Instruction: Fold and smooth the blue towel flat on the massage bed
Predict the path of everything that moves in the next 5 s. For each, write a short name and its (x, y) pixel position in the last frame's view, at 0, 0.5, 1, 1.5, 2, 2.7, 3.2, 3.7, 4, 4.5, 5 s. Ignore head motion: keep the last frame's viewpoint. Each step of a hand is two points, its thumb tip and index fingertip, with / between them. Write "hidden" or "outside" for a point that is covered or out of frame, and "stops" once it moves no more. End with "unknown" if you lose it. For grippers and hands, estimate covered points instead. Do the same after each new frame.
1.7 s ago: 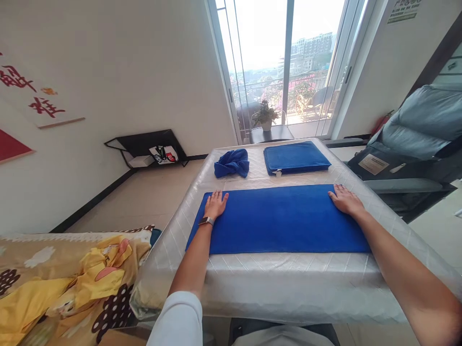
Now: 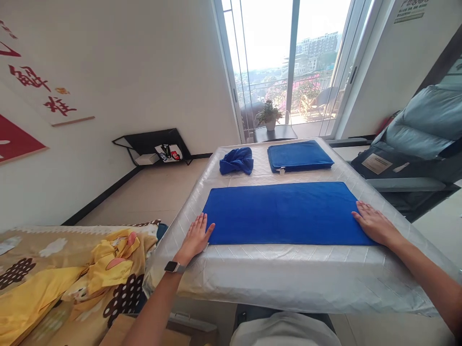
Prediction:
left hand: (213, 227)/(206, 215) (242, 227)/(237, 212) (257, 233)/(254, 216) (214, 236)/(204, 222) (209, 239)/(201, 226) (281, 218)/(276, 205) (218, 217)/(211, 207) (226, 207)/(219, 201) (277, 197)/(274, 189) (266, 192)/(260, 186) (228, 192)/(222, 187)
right hand: (352, 215)/(353, 204) (310, 219)/(308, 204) (310, 231)/(311, 214) (351, 225)/(352, 211) (359, 232)/(362, 218) (277, 216)/(277, 204) (344, 209)/(348, 200) (322, 204)/(324, 194) (276, 196)/(275, 188) (278, 195)/(279, 187) (332, 189)/(336, 183)

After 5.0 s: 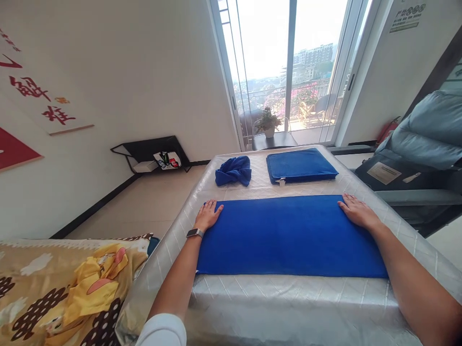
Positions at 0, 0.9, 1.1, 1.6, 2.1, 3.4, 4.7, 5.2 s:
left hand: (223, 206)/(217, 200) (225, 204)/(221, 198) (258, 211)/(257, 207) (277, 208)/(272, 199) (240, 206)/(235, 198) (262, 201)/(256, 194) (219, 207)/(212, 202) (218, 206)/(211, 201)
right hand: (339, 202)/(343, 195) (329, 201)/(329, 193) (292, 208)/(290, 200) (277, 210)/(276, 200) (322, 203)/(325, 194) (291, 203)/(291, 192) (339, 202)/(344, 194) (341, 200)/(346, 193)

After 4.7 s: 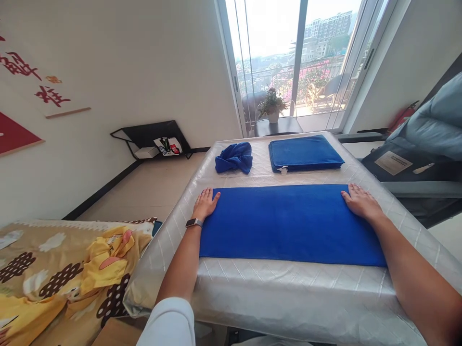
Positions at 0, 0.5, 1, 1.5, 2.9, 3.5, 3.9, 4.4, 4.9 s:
left hand: (218, 194)/(211, 189) (217, 194)/(210, 188) (276, 203)/(271, 192) (256, 201)/(251, 192) (257, 196)/(253, 188) (218, 194)/(213, 188) (258, 205)/(255, 194) (229, 220)/(221, 207) (225, 229)/(220, 212)
right hand: (341, 192)/(348, 184) (344, 191)/(350, 183) (276, 202)/(277, 192) (305, 198)/(309, 189) (295, 198)/(295, 188) (344, 193)/(348, 184) (290, 204)/(292, 191) (323, 217)/(326, 204) (331, 221)/(335, 205)

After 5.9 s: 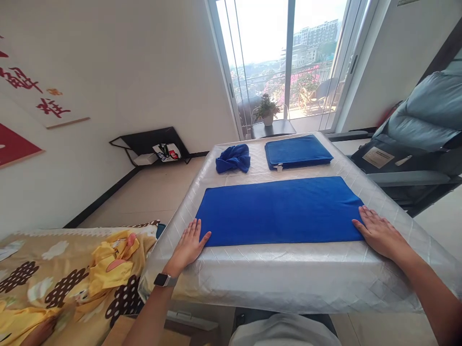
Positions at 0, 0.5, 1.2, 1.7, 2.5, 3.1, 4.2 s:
left hand: (208, 235)/(199, 221) (213, 227)/(204, 216) (273, 190)/(269, 182) (222, 191)/(217, 187) (218, 192)/(210, 188) (275, 188)/(271, 182) (220, 191)/(214, 187)
right hand: (356, 223)/(358, 209) (345, 215)/(348, 203) (271, 193)/(271, 185) (322, 186)/(326, 178) (330, 182)/(334, 176) (271, 192)/(268, 183) (333, 184)/(335, 177)

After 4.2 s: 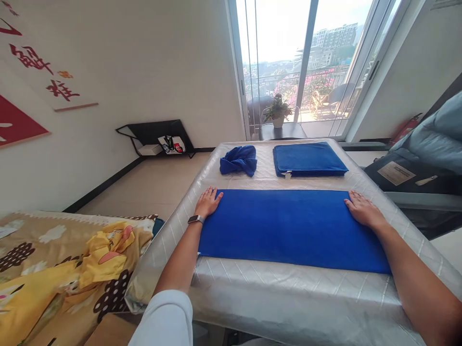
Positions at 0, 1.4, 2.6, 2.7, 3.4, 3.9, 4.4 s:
left hand: (222, 193)/(216, 187) (221, 191)/(216, 187) (276, 198)/(273, 189) (278, 198)/(274, 190) (249, 198)/(246, 189) (222, 192)/(216, 187) (220, 190)/(216, 183)
right hand: (346, 198)/(348, 191) (344, 199)/(349, 191) (279, 196)/(279, 187) (276, 197)/(276, 189) (325, 196)/(329, 189) (342, 197)/(349, 190) (342, 197)/(346, 189)

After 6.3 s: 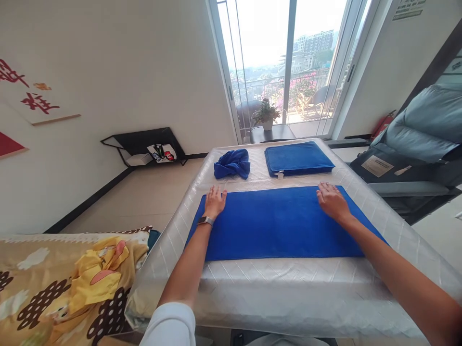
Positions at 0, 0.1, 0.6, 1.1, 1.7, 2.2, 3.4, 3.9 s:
left hand: (227, 191)/(221, 187) (251, 193)/(247, 188) (272, 199)/(268, 191) (222, 198)/(215, 193) (215, 196)/(206, 193) (280, 211)/(272, 201) (279, 230)/(273, 213) (207, 238)/(200, 224)
right hand: (317, 192)/(316, 184) (290, 197)/(289, 188) (271, 202)/(270, 193) (331, 193)/(337, 187) (331, 191)/(336, 186) (272, 209)/(274, 198) (278, 227)/(279, 212) (363, 226)/(368, 213)

